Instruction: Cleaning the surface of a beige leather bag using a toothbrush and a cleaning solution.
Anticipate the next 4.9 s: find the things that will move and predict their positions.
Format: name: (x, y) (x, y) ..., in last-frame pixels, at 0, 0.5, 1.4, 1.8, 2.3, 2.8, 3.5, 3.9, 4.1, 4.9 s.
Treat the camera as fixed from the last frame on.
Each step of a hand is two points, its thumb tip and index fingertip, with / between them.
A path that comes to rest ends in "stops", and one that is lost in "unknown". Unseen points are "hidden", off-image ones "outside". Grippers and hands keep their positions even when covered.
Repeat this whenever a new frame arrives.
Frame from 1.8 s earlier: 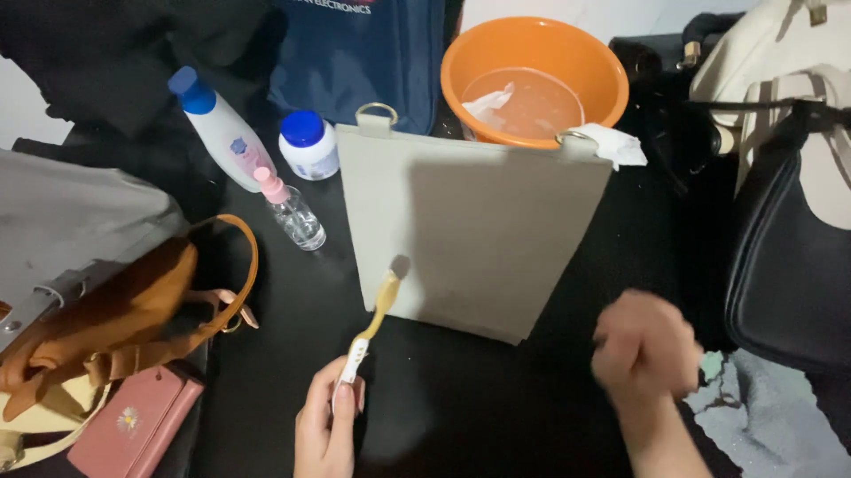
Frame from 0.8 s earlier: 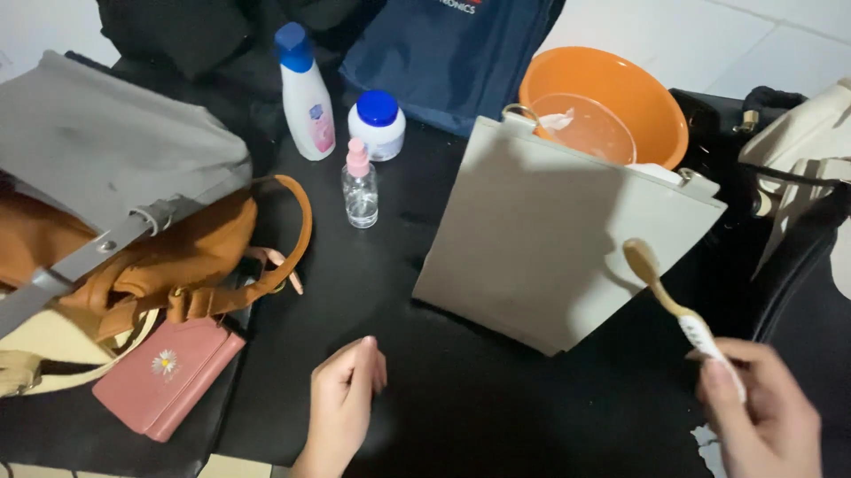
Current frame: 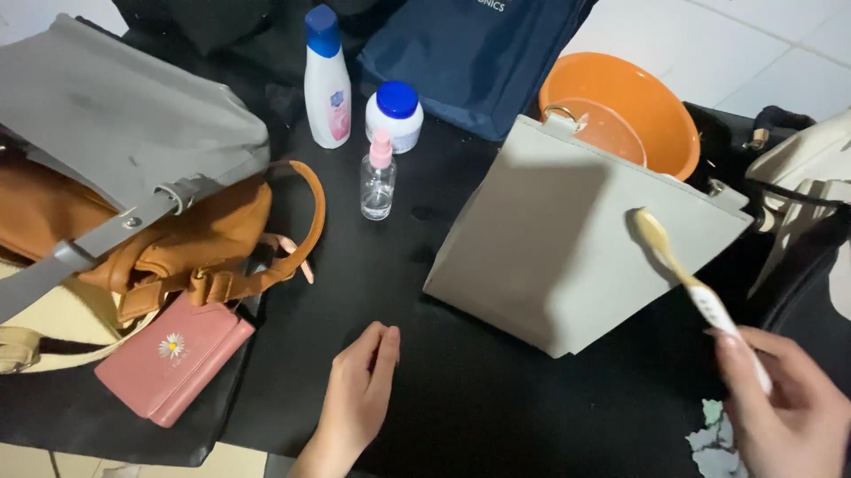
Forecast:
yellow and white toothbrush: (701, 295) (674, 283) (635, 245) (660, 223) (646, 211) (627, 221) (585, 291) (586, 317) (608, 281) (547, 309)
left hand: (393, 332)/(388, 370) (395, 331)/(393, 367) (394, 329)/(395, 365) (399, 333)/(401, 369) (399, 333)/(401, 369) (398, 333)/(395, 371) (399, 334)/(397, 370) (399, 333)/(403, 368) stops
right hand: (711, 345)/(704, 340) (690, 335)/(683, 334) (671, 302)/(687, 309) (692, 275)/(716, 292) (683, 264)/(709, 278) (661, 275)/(690, 292) (630, 329)/(646, 328) (633, 351)/(643, 351) (640, 333)/(650, 340) (587, 348)/(599, 348)

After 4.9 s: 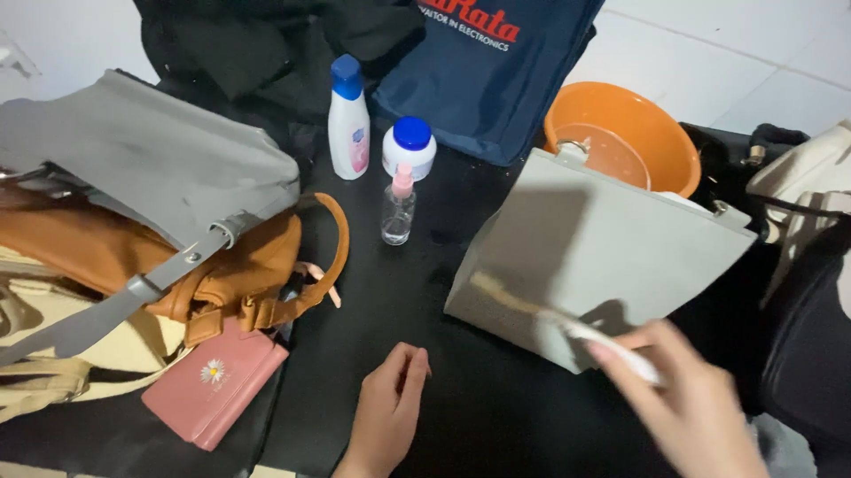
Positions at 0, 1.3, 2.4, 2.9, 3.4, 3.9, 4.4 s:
yellow and white toothbrush: (565, 324) (633, 349) (673, 373) (729, 354) (702, 364) (646, 373) (602, 383)
right hand: (607, 361)/(619, 360) (654, 374)/(661, 368) (700, 405)/(715, 400) (755, 411)/(757, 389) (755, 407)/(731, 409) (677, 394)/(683, 403) (626, 408)/(635, 426)

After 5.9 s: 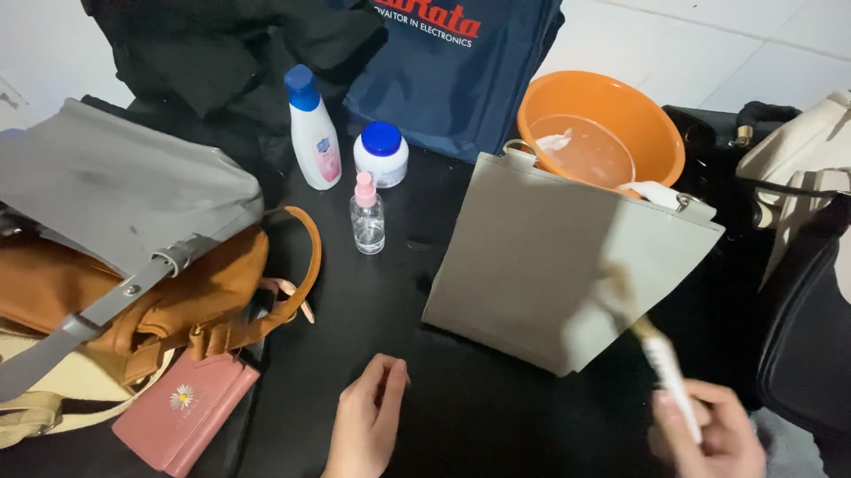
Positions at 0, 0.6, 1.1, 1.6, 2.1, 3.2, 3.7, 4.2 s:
yellow and white toothbrush: (657, 349) (628, 312) (587, 301) (642, 309) (597, 307) (524, 280) (558, 292) (579, 312)
right hand: (661, 399)/(670, 390) (575, 348)/(543, 368) (551, 336)/(528, 384) (604, 335)/(564, 372) (566, 342)/(525, 369) (511, 323)/(499, 366) (543, 335)/(519, 370) (560, 350)/(533, 388)

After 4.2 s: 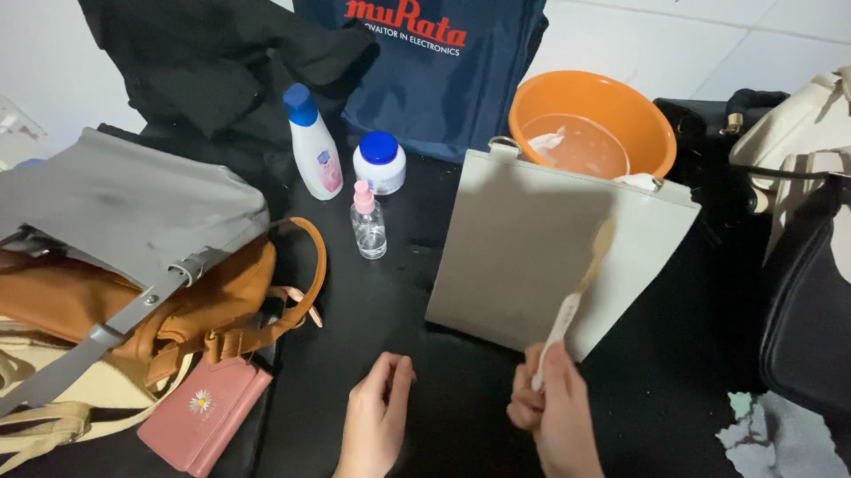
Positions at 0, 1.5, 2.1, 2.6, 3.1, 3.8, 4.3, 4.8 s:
yellow and white toothbrush: (572, 303) (562, 277) (577, 280) (581, 282) (576, 281) (610, 310) (713, 306) (744, 318)
right hand: (556, 341)/(531, 379) (532, 313)/(499, 352) (549, 309)/(508, 347) (548, 310)/(508, 348) (549, 314)/(507, 348) (624, 359)/(610, 364) (757, 344)/(736, 339) (774, 342)/(763, 363)

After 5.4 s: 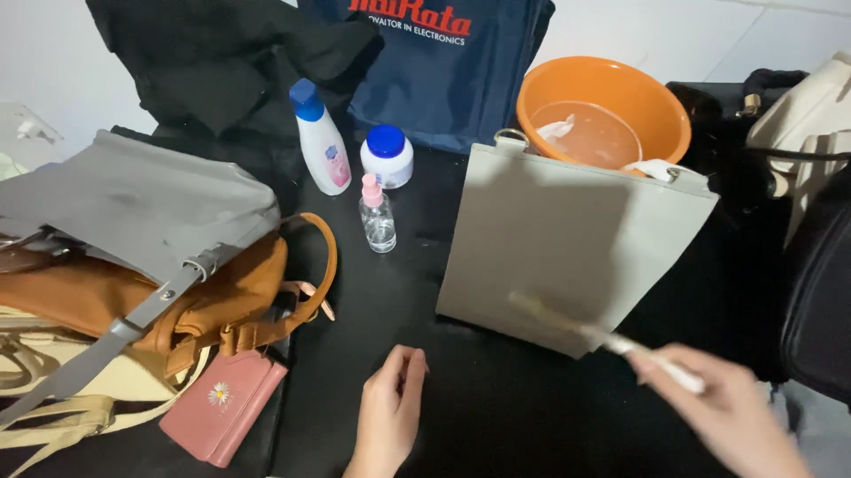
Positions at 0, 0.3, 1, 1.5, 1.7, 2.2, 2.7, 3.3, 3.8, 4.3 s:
yellow and white toothbrush: (606, 340) (594, 347) (601, 327) (617, 349) (613, 352) (595, 350) (604, 343) (469, 372) (349, 337) (336, 315)
left hand: (420, 354)/(424, 382) (421, 354)/(426, 380) (419, 355)/(427, 378) (422, 352)/(425, 381) (423, 354)/(429, 380) (423, 354)/(428, 383) (420, 354)/(428, 381) (486, 414)/(520, 414) (363, 372)/(372, 365) (330, 358)/(332, 349)
right hand: (641, 368)/(640, 389) (633, 368)/(636, 400) (639, 359)/(638, 388) (651, 368)/(658, 407) (644, 370)/(650, 407) (626, 372)/(629, 398) (639, 366)/(635, 398) (485, 424)/(466, 395) (610, 405)/(579, 379) (690, 393)/(672, 384)

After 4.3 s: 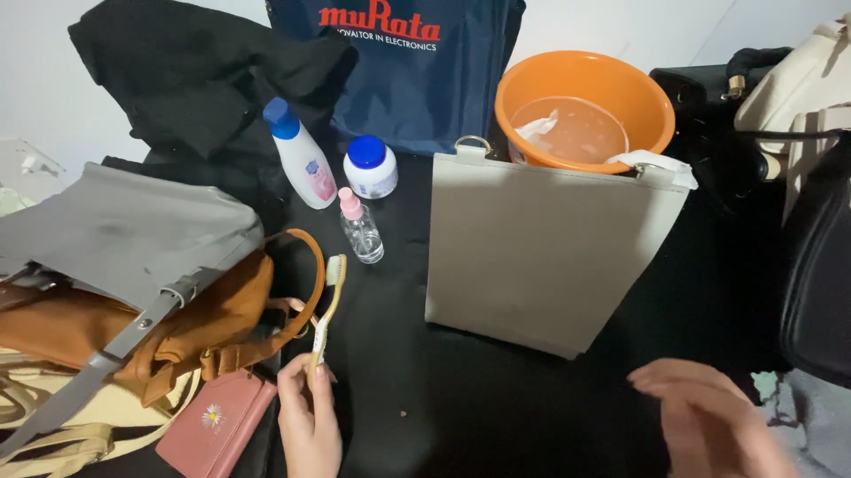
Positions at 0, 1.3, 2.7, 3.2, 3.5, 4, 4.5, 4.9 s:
yellow and white toothbrush: (322, 329) (425, 272) (483, 282) (447, 264) (510, 278) (521, 287) (562, 305) (465, 290)
left hand: (317, 372)/(321, 363) (408, 316)/(404, 312) (460, 328)/(460, 316) (461, 318)/(457, 322) (523, 333)/(529, 328) (528, 341)/(530, 336) (550, 354)/(551, 339) (474, 340)/(479, 326)
right hand: (673, 390)/(655, 381) (662, 323)/(669, 322) (661, 324)/(664, 320) (665, 326)/(666, 323) (662, 326)/(661, 323) stops

